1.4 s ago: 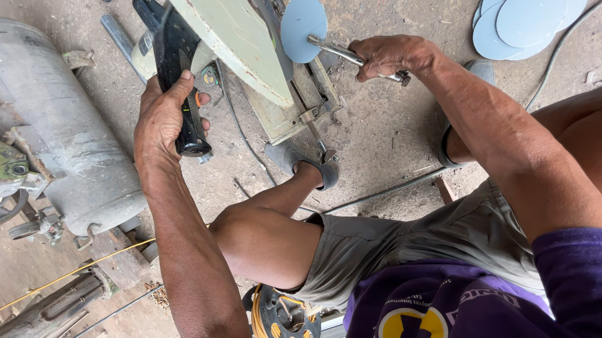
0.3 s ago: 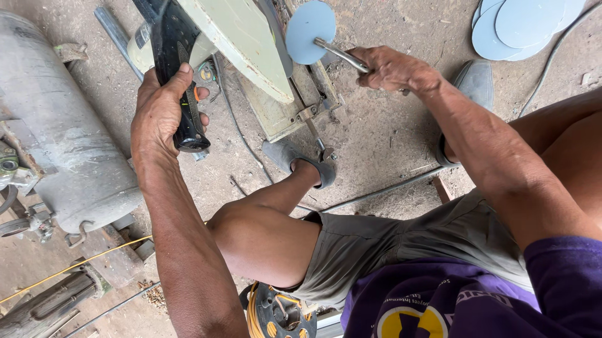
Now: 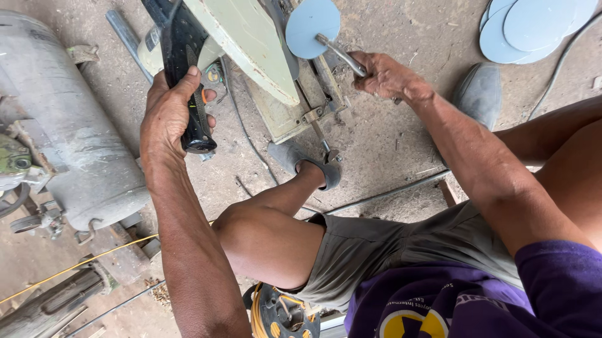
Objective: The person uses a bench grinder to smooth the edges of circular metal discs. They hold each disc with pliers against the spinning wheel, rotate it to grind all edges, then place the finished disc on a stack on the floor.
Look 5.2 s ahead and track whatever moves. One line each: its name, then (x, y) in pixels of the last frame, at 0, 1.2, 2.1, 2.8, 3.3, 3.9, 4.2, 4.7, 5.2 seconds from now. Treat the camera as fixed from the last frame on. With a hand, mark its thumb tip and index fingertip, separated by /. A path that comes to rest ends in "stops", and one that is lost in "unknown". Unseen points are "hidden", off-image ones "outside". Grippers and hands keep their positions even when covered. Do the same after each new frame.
light blue metal disc: (312, 28) (311, 25) (314, 31) (318, 39) (315, 40) (309, 24) (310, 28) (312, 31) (314, 36)
steel locking pliers: (355, 66) (361, 56) (317, 87) (308, 92) (335, 88) (338, 59) (344, 60) (355, 55) (365, 49)
right hand: (354, 87)/(343, 60) (360, 75)/(356, 63) (322, 119)/(327, 71) (307, 131)/(319, 81) (345, 89)/(337, 85) (350, 78)/(347, 61) (357, 83)/(350, 64) (368, 74)/(357, 55) (380, 65)/(369, 54)

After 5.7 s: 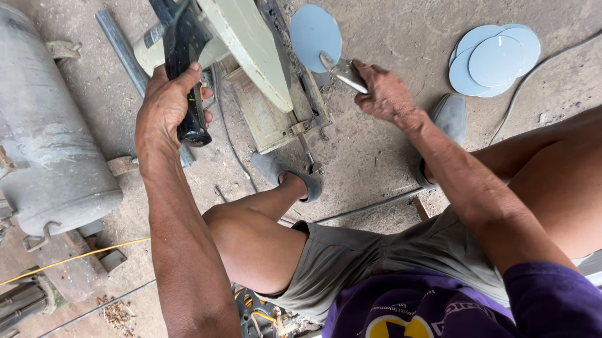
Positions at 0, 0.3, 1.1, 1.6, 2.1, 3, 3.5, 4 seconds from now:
light blue metal disc: (316, 38) (304, 69) (357, 27) (320, 73) (304, 87) (303, 73) (307, 87) (306, 83)
steel locking pliers: (354, 80) (336, 103) (376, 79) (343, 109) (338, 126) (328, 122) stops
right hand: (366, 93)/(357, 61) (354, 122)/(344, 85) (382, 103)/(378, 70) (347, 125)/(346, 103) (331, 137)/(332, 131) (318, 141)/(321, 125) (334, 138)/(342, 124) (328, 136)/(336, 122)

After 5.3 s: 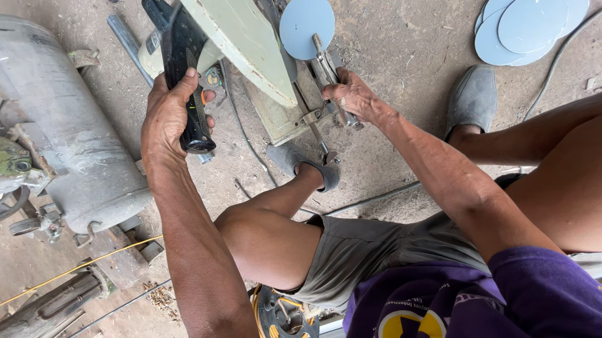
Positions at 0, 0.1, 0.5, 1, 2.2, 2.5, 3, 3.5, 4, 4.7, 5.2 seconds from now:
light blue metal disc: (307, 28) (308, 29) (314, 40) (315, 39) (312, 34) (326, 43) (314, 20) (312, 36) (326, 61) (299, 32) (300, 45)
steel locking pliers: (332, 80) (338, 79) (363, 70) (363, 71) (359, 52) (385, 53) (333, 74) (351, 75) (379, 70) (336, 84) (344, 82)
right hand: (324, 97)/(328, 88) (328, 94)/(334, 88) (357, 90)/(356, 84) (362, 90)/(356, 67) (364, 67)/(362, 61) (387, 69)/(386, 55) (331, 87)/(328, 78) (347, 97)/(339, 81) (381, 93)/(372, 76) (327, 101)/(328, 77) (337, 99)/(339, 74)

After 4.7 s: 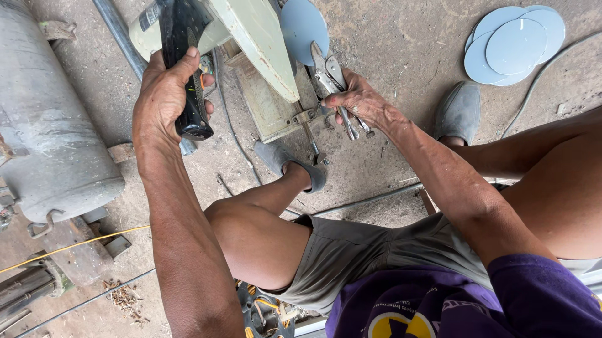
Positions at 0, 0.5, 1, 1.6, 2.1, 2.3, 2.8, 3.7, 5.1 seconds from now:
light blue metal disc: (304, 31) (302, 44) (327, 26) (319, 43) (326, 22) (322, 27) (310, 25) (319, 50) (322, 55)
steel locking pliers: (335, 87) (343, 86) (353, 77) (361, 81) (344, 81) (329, 86) (318, 81) (359, 92) (379, 53)
right hand: (326, 103)/(327, 80) (334, 102)/(338, 78) (336, 91)/(343, 68) (353, 96)/(350, 94) (338, 65)/(335, 64) (333, 74)/(325, 79) (311, 90)/(314, 70) (353, 105)/(356, 102) (383, 69)/(373, 51)

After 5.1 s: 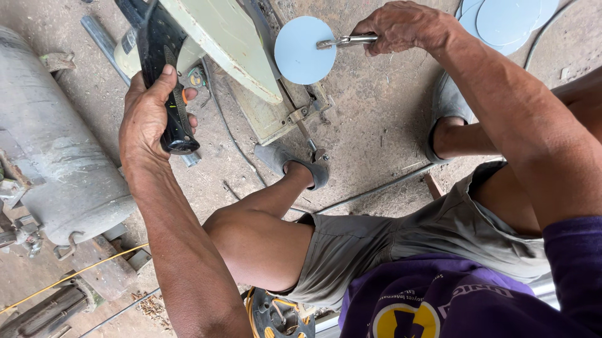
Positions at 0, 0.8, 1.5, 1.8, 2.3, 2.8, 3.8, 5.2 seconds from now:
light blue metal disc: (305, 50) (284, 47) (303, 37) (284, 43) (312, 38) (296, 50) (293, 63) outside
steel locking pliers: (362, 39) (313, 90) (334, 95) (316, 100) (353, 82) (321, 93) (330, 94) (418, 68)
left hand: (170, 66)/(168, 63) (172, 67)/(170, 64) (172, 67)/(165, 62) (173, 66)/(166, 59) (173, 66)/(170, 67) (171, 63)/(169, 66) (172, 66)/(167, 66) (178, 75)/(176, 93)
right hand: (368, 55)/(356, 39) (302, 102)/(304, 83) (333, 113)/(334, 100) (316, 121)/(316, 100) (341, 102)/(343, 81) (317, 105)/(313, 94) (323, 111)/(325, 110) (410, 93)/(406, 65)

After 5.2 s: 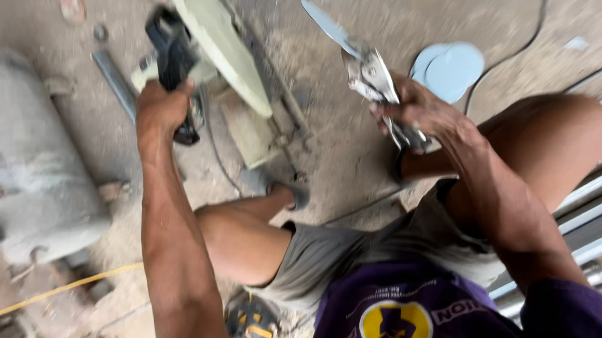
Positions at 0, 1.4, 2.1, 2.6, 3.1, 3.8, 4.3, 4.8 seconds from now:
light blue metal disc: (328, 26) (291, 81) (282, 57) (285, 66) (317, 45) hidden hidden hidden
steel locking pliers: (383, 93) (337, 88) (301, 93) (321, 94) (362, 67) outside hidden hidden
left hand: (190, 84)/(184, 100) (194, 80)/(179, 81) (196, 78)/(180, 77) (194, 81)/(182, 80) (190, 77)/(180, 79) (189, 66)/(187, 76) (193, 60)/(187, 80) (185, 55)/(192, 78)
right hand: (377, 111)/(374, 92) (339, 103)/(331, 95) (299, 100)/(297, 101) (318, 98)/(310, 101) (363, 83)/(369, 87) outside unknown

